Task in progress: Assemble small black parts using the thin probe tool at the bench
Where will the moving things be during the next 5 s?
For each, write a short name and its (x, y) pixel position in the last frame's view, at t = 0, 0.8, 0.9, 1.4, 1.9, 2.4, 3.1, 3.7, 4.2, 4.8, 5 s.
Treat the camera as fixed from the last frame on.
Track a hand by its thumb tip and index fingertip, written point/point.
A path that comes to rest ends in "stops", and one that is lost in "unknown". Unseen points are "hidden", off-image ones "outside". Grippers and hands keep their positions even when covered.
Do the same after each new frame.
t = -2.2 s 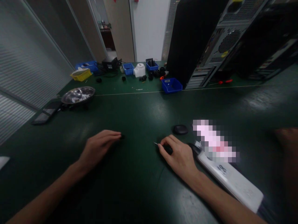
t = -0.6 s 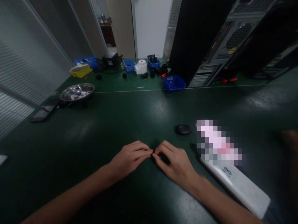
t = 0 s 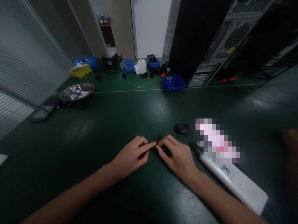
small black part with green board: (145, 153) (158, 146) (150, 142) (93, 136) (42, 131) hidden hidden hidden hidden hidden hidden
small black part with green board: hidden hidden hidden hidden hidden hidden hidden (42, 133) (147, 145) (150, 148) (150, 149)
left hand: (148, 154)/(157, 143) (153, 148)/(162, 145) (146, 145)/(155, 142) unknown
right hand: (159, 147)/(160, 148) (164, 144)/(165, 147) (165, 144)/(167, 146) (163, 146)/(164, 148) (163, 146)/(164, 148) (163, 146)/(164, 148) (163, 146)/(164, 148) (163, 146)/(163, 148) (162, 145)/(163, 148) (158, 149)/(159, 151) (158, 150)/(158, 151)

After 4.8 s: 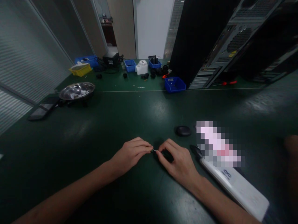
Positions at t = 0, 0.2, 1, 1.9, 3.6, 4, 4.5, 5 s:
black-handled thin probe tool: (165, 154) (165, 155) (169, 151) stops
small black part with green board: (150, 151) (151, 151) (147, 146) (119, 133) hidden hidden hidden hidden
small black part with green board: hidden hidden hidden hidden hidden (41, 131) (74, 136) (112, 141)
left hand: (148, 153)/(154, 151) (148, 154)/(155, 151) (148, 154)/(159, 143) (114, 139)/(121, 131) unknown
right hand: (159, 152)/(160, 154) (159, 152)/(159, 154) (163, 147)/(164, 149) stops

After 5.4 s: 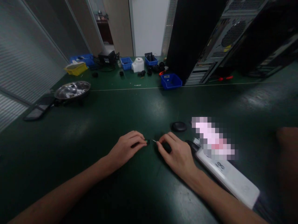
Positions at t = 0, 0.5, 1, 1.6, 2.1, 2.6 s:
small black part with green board: (144, 142) (145, 144) (147, 147) (146, 145) (147, 142) (153, 142)
left hand: (146, 145)/(148, 145) (144, 146)/(149, 143) (146, 149)/(152, 147) (147, 149)/(156, 140) (145, 145)/(151, 140) (152, 143)/(159, 143)
right hand: (159, 143)/(160, 145) (156, 145)/(157, 148) (154, 148)/(155, 150) (158, 143)/(159, 146) (161, 142)/(162, 145) (163, 140)/(164, 143)

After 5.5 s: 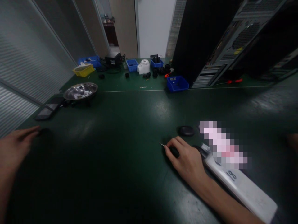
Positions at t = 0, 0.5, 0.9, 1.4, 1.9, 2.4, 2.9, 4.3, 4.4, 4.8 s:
small black part with green board: hidden hidden hidden (151, 146) (153, 150) (155, 151) (155, 146) (139, 142) (118, 131) (59, 125)
right hand: (167, 146)/(168, 150) (167, 146)/(168, 149) (166, 146)/(168, 149) (165, 148)/(166, 151) (162, 151)/(163, 154) (162, 151)/(162, 155) (165, 147)/(165, 150) stops

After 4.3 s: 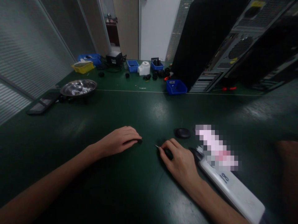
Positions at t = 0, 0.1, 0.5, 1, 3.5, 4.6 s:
black-handled thin probe tool: (167, 152) (167, 153) (168, 153) (168, 154) hidden (163, 158)
small black part with green board: (137, 141) (116, 129) (53, 120) (52, 120) hidden hidden
small black part with green board: hidden hidden hidden hidden (84, 120) (148, 153)
left hand: (135, 142)/(143, 139) (114, 134)/(120, 127) (49, 123)/(50, 119) (49, 122)/(51, 118) (83, 125)/(85, 121) (147, 157)/(152, 154)
right hand: (162, 149)/(163, 152) (162, 148)/(163, 152) (161, 149)/(162, 152) (161, 149)/(162, 153) (153, 206)/(149, 206) (156, 155)/(155, 157)

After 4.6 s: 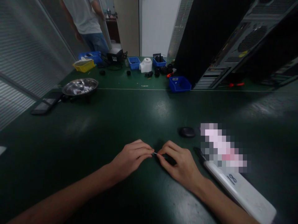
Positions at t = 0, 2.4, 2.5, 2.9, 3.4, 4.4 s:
black-handled thin probe tool: (168, 158) (175, 151) (175, 151) (175, 151) (173, 151) (169, 157)
small black part with green board: hidden hidden hidden (42, 127) (99, 125) (152, 151)
right hand: (160, 155)/(159, 158) (168, 147)/(168, 150) (168, 146)/(168, 150) (168, 147)/(168, 150) (167, 147)/(167, 150) (164, 154)/(164, 157)

